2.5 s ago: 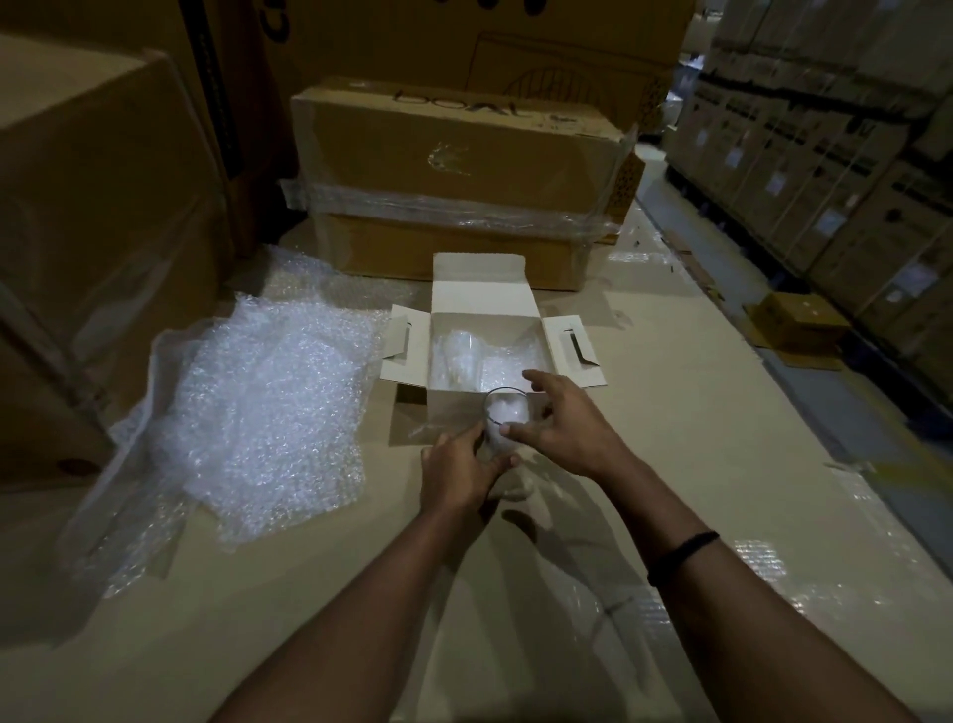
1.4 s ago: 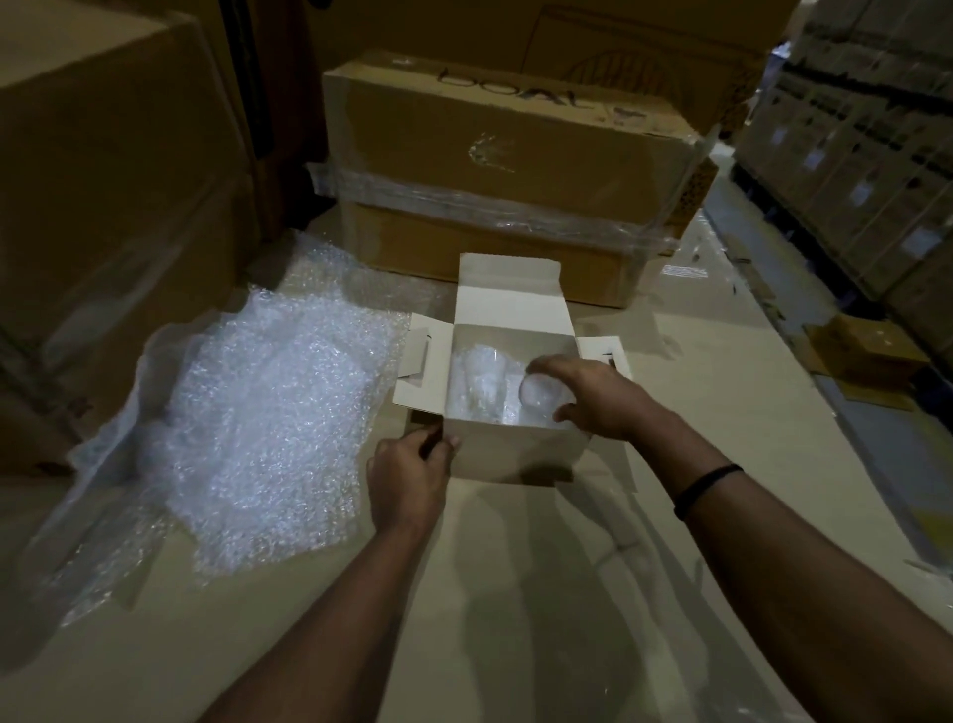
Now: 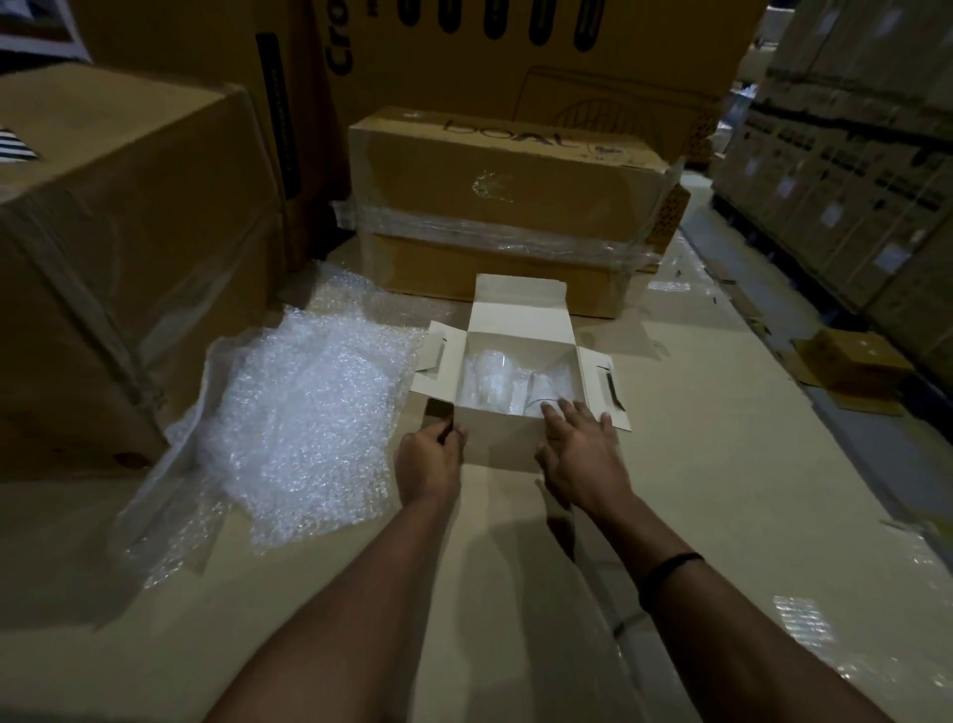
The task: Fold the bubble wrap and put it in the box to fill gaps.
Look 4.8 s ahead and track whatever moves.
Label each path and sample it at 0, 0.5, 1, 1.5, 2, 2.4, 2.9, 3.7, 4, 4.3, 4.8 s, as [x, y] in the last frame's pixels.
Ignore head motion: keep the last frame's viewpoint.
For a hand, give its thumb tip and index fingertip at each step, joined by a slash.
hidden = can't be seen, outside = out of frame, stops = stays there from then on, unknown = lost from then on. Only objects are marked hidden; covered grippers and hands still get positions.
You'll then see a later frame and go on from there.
bubble wrap sheet: [310, 417] [310, 417] [303, 401] [310, 405] [316, 399] [310, 405] [290, 418] [462, 501] [509, 534] [564, 551] [525, 556]
left hand: [459, 427]/[455, 424] [351, 464]/[329, 445] [320, 461]/[328, 446] [367, 448]/[356, 430] [361, 435]/[365, 435] [354, 413]/[354, 421] [317, 381]/[311, 380] [438, 548]/[477, 520] [538, 622]/[540, 538] [562, 596]/[557, 531] [482, 533]/[478, 505]
right hand: [541, 444]/[545, 400] [447, 509]/[478, 467] [445, 511]/[479, 471] [444, 510]/[477, 470] [443, 512]/[476, 473] [444, 511]/[477, 471] [444, 511]/[476, 472] [527, 434]/[505, 472] [600, 515]/[597, 502] [673, 522]/[672, 509] [601, 499]/[603, 491]

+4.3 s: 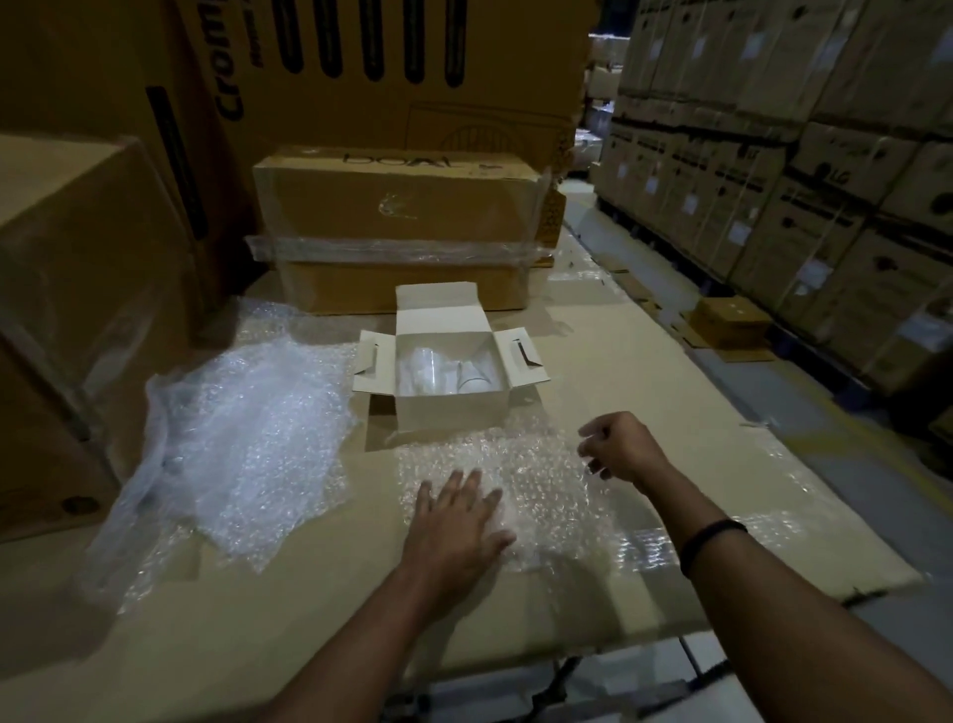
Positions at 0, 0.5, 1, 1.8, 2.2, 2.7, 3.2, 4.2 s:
bubble wrap sheet: [506, 492] [475, 507] [460, 508] [461, 504] [475, 480] [436, 472] [435, 473] [463, 453]
left hand: [509, 525]/[498, 479] [436, 494]/[429, 476] [436, 521]/[423, 486] [449, 527]/[437, 492] [443, 503]/[449, 484] [400, 498]/[407, 446] [409, 490]/[418, 465] [424, 441]/[436, 438]
right hand: [586, 451]/[585, 442] [527, 444]/[529, 439] [457, 452]/[460, 458] [492, 499]/[516, 490] [514, 448]/[505, 431] [458, 513]/[459, 502] [450, 518]/[459, 480] [509, 453]/[501, 452]

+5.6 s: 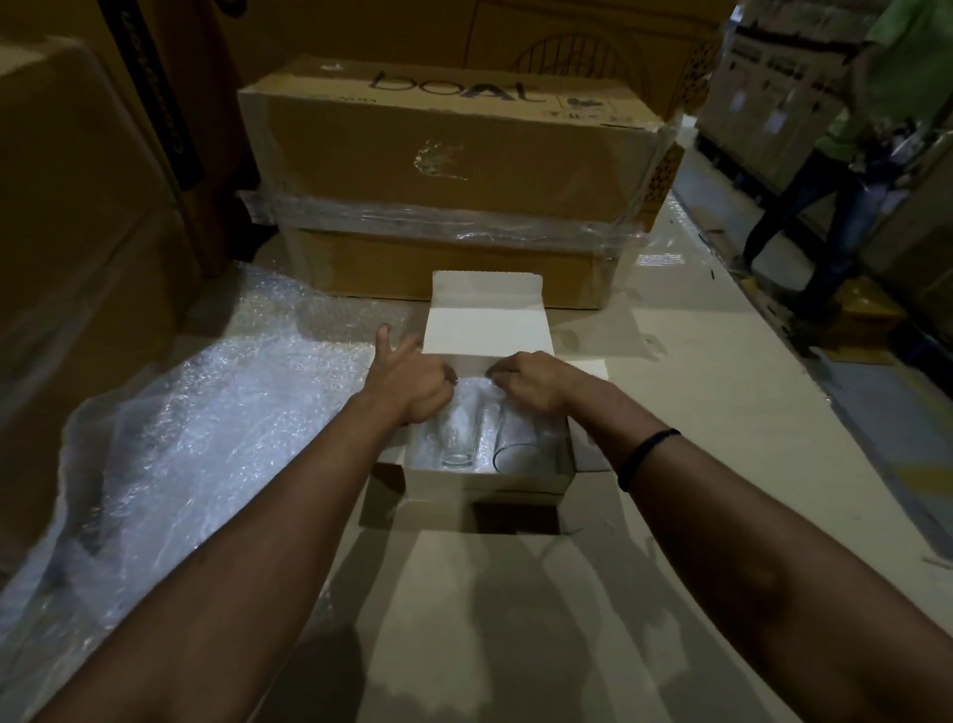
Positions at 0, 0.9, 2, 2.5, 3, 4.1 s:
bubble wrap sheet: [231, 455] [231, 455] [251, 456] [247, 457] [249, 511] [385, 569]
left hand: [446, 377]/[454, 380] [429, 383]/[443, 377] [225, 531]/[216, 496] [187, 526]/[153, 494] [204, 498]/[178, 514] [194, 514]/[236, 490]
right hand: [498, 375]/[493, 379] [468, 321]/[476, 395] [344, 598]/[373, 533] [350, 586]/[374, 522] [349, 580]/[374, 523] [398, 599]/[367, 514]

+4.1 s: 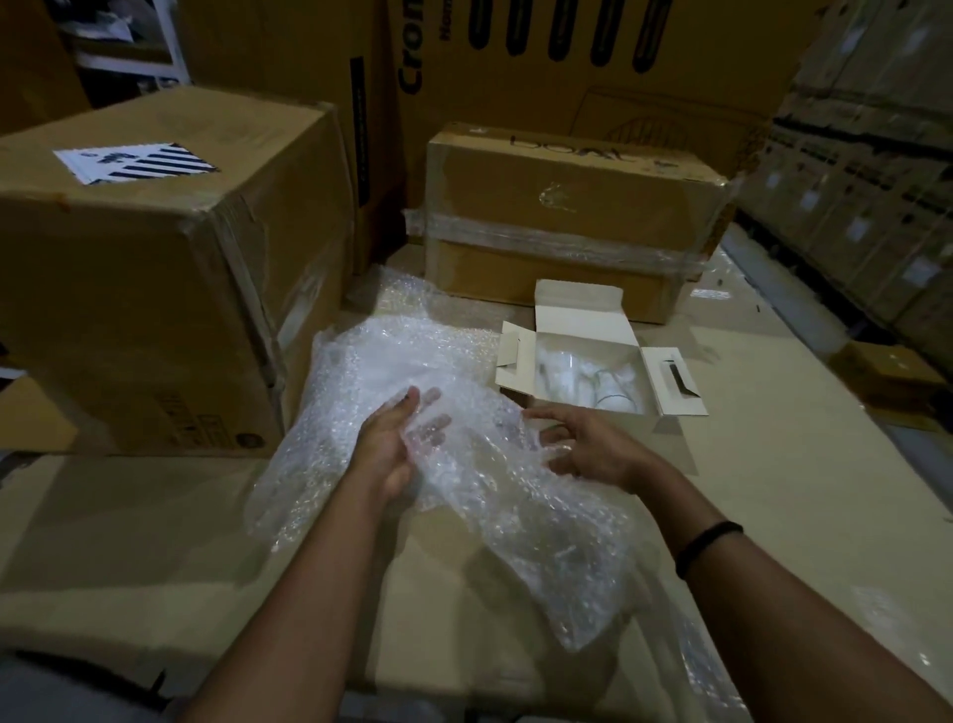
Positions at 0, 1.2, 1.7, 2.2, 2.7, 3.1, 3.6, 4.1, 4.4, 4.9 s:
bubble wrap sheet: [506, 484] [637, 533] [678, 548] [692, 537] [736, 554] [723, 555] [652, 513] [634, 515] stops
left hand: [422, 392]/[427, 395] [482, 497]/[498, 459] [524, 523]/[524, 470] [643, 521]/[627, 487] [674, 543]/[613, 499] [634, 534]/[656, 521] [619, 522]/[533, 448] [544, 517]/[563, 500] [601, 542]/[608, 541] [625, 556]/[587, 490]
right hand: [547, 469]/[524, 414] [621, 526]/[628, 473] [628, 449]/[613, 474] [680, 478]/[672, 470] [773, 521]/[794, 487] [740, 508]/[732, 465] [703, 450]/[675, 436] [721, 521]/[674, 477] [680, 493]/[659, 460] [682, 529]/[649, 479]

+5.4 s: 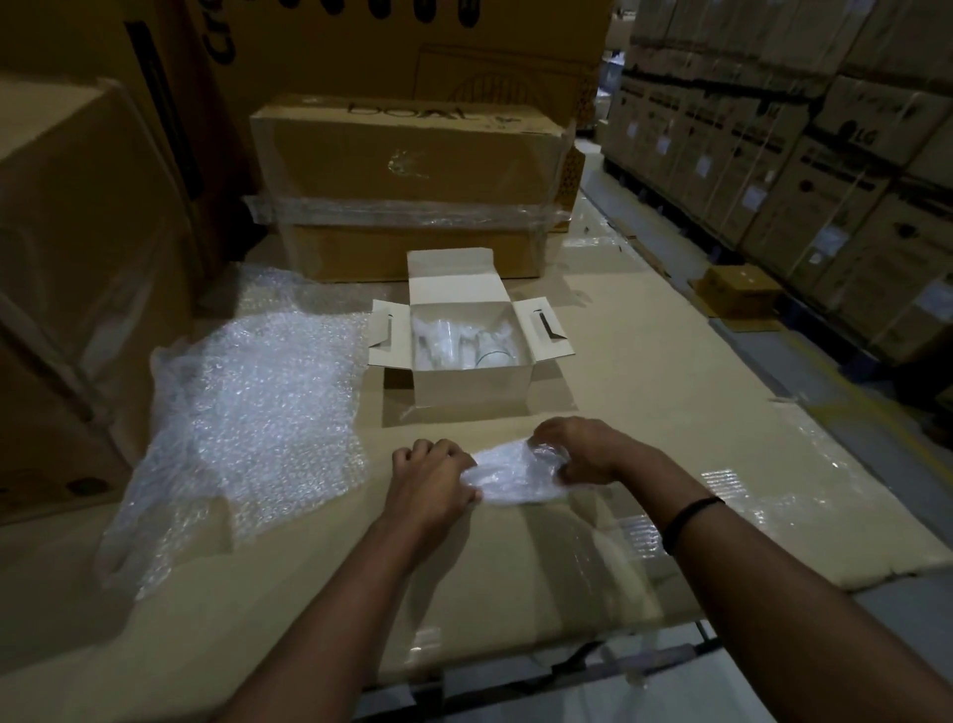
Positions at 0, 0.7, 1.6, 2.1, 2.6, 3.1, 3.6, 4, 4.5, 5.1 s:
bubble wrap sheet: [515, 471] [473, 332] [485, 357] [476, 357] hidden hidden hidden hidden hidden hidden
left hand: [483, 482]/[478, 455] [409, 344]/[417, 334] [448, 369]/[470, 340] [427, 361]/[440, 355] [445, 370]/[457, 358] [471, 384]/[471, 383] [445, 375]/[429, 374] [450, 391]/[420, 391] [307, 431]/[293, 419] [277, 410]/[275, 404]
right hand: [559, 479]/[531, 444] [524, 336]/[514, 317] [532, 335]/[507, 334] [512, 263]/[503, 334] [479, 273]/[496, 348] [491, 270]/[505, 311] [505, 261]/[504, 310] [443, 313]/[462, 389] [410, 430]/[403, 404] [397, 456]/[405, 410]

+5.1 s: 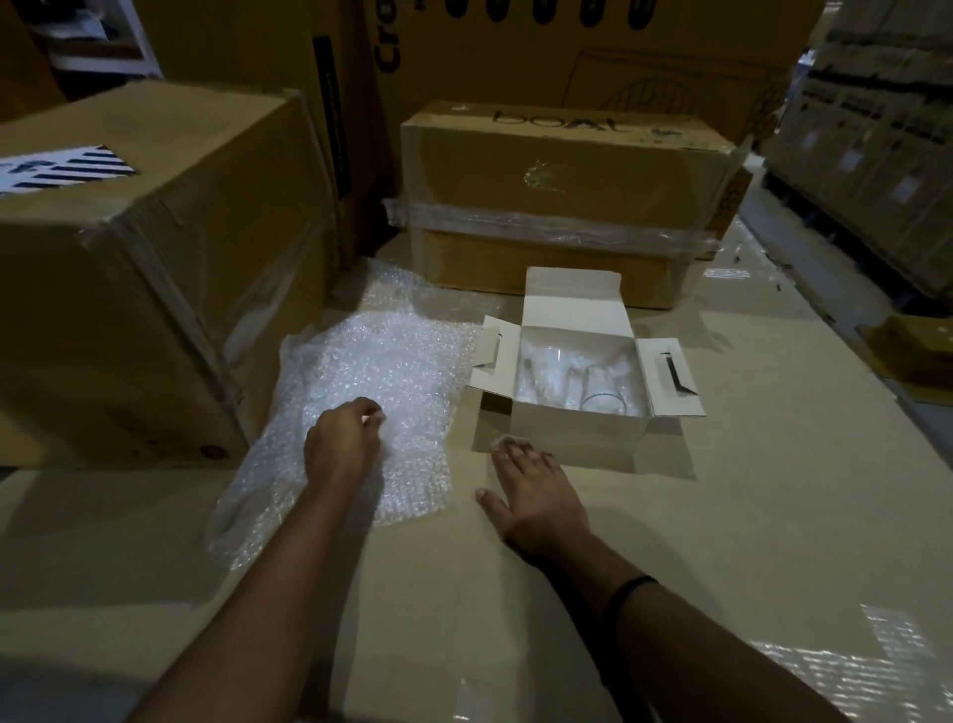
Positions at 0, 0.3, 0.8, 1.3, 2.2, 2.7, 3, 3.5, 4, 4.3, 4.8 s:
bubble wrap sheet: [380, 402] [381, 405] [399, 445] [535, 514] [625, 523] [624, 522] [621, 521] [618, 541] [609, 543] [605, 540] [624, 450]
left hand: [377, 415]/[376, 408] [344, 399]/[354, 398] [436, 498]/[446, 493] [527, 528]/[525, 493] [543, 515]/[554, 457] [567, 502]/[577, 440] [551, 502]/[569, 472] [567, 534]/[562, 524] [558, 547]/[559, 536] [550, 542]/[559, 500] [578, 477]/[587, 448]
right hand: [482, 488]/[498, 439] [480, 488]/[497, 438] [511, 424]/[494, 441] [612, 462]/[599, 446] [727, 533]/[672, 530] [665, 528]/[662, 471] [687, 521]/[681, 509] [679, 547]/[670, 523] [674, 556]/[664, 548] [685, 559]/[657, 511] [693, 431]/[678, 413]

